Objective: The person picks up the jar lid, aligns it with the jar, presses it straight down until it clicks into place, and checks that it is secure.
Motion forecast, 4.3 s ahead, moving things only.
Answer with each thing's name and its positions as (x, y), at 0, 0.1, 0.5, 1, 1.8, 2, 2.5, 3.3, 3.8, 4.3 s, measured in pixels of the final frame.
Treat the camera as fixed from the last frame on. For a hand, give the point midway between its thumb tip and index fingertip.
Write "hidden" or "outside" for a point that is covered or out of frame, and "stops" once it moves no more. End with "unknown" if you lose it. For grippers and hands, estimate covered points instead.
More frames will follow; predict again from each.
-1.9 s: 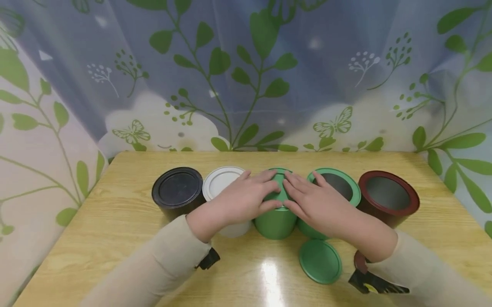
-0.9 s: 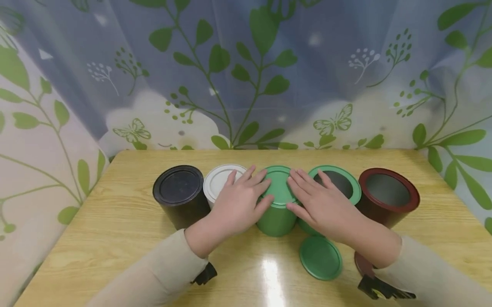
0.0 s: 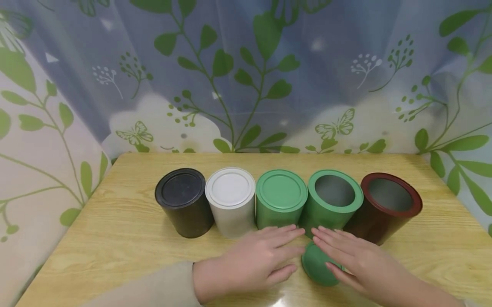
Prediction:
green round lid: (321, 263) (321, 263) (321, 263) (324, 264) (324, 263) (325, 263) (325, 265) (336, 259) (341, 237) (341, 216)
left hand: (298, 253) (300, 257) (312, 265) (321, 268) (318, 266) (319, 267) (318, 267) (329, 262) (332, 244) (335, 224)
right hand: (315, 247) (318, 251) (328, 259) (333, 265) (324, 263) (326, 264) (326, 265) (339, 264) (345, 246) (343, 224)

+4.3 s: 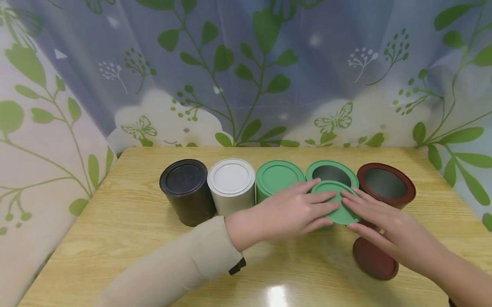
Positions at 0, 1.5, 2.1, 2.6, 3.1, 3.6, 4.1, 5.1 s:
green round lid: (336, 202) (330, 181) stops
left hand: (331, 211) (328, 189) (328, 186) (328, 184) (329, 187) (327, 191) (330, 188) (344, 227)
right hand: (339, 211) (333, 189) (331, 185) (331, 184) (331, 185) (329, 186) (330, 184) (359, 239)

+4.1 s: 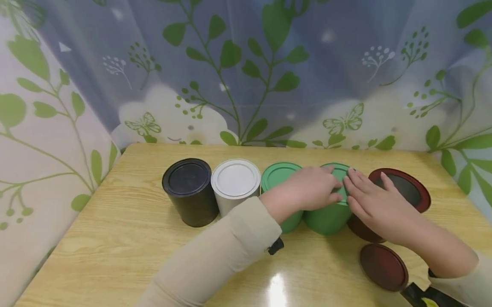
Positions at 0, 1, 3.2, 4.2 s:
dark red round lid: (384, 267) (384, 267) (377, 272) (401, 250)
left hand: (339, 192) (354, 236) (365, 280) (386, 254)
right hand: (339, 189) (371, 249) unknown

